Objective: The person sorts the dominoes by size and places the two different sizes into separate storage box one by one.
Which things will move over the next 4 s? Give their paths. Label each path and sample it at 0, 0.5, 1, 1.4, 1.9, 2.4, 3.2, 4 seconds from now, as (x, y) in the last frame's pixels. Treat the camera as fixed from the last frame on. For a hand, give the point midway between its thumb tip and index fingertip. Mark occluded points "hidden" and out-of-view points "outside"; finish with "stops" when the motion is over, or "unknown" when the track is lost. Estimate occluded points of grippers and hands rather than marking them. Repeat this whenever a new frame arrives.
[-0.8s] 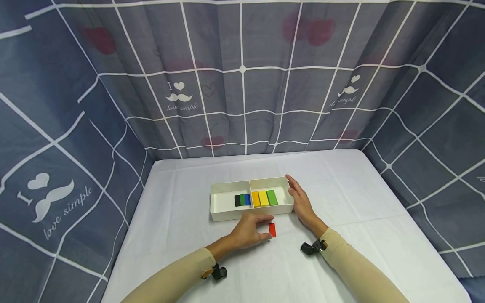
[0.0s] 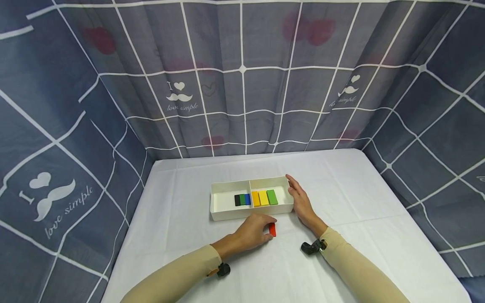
red domino: (273, 230) (273, 229) (273, 222) (269, 212) (256, 199) (239, 194) (230, 196) (231, 201)
left hand: (274, 231) (274, 231) (273, 224) (269, 214) (255, 200) (239, 196) (229, 196) (231, 202)

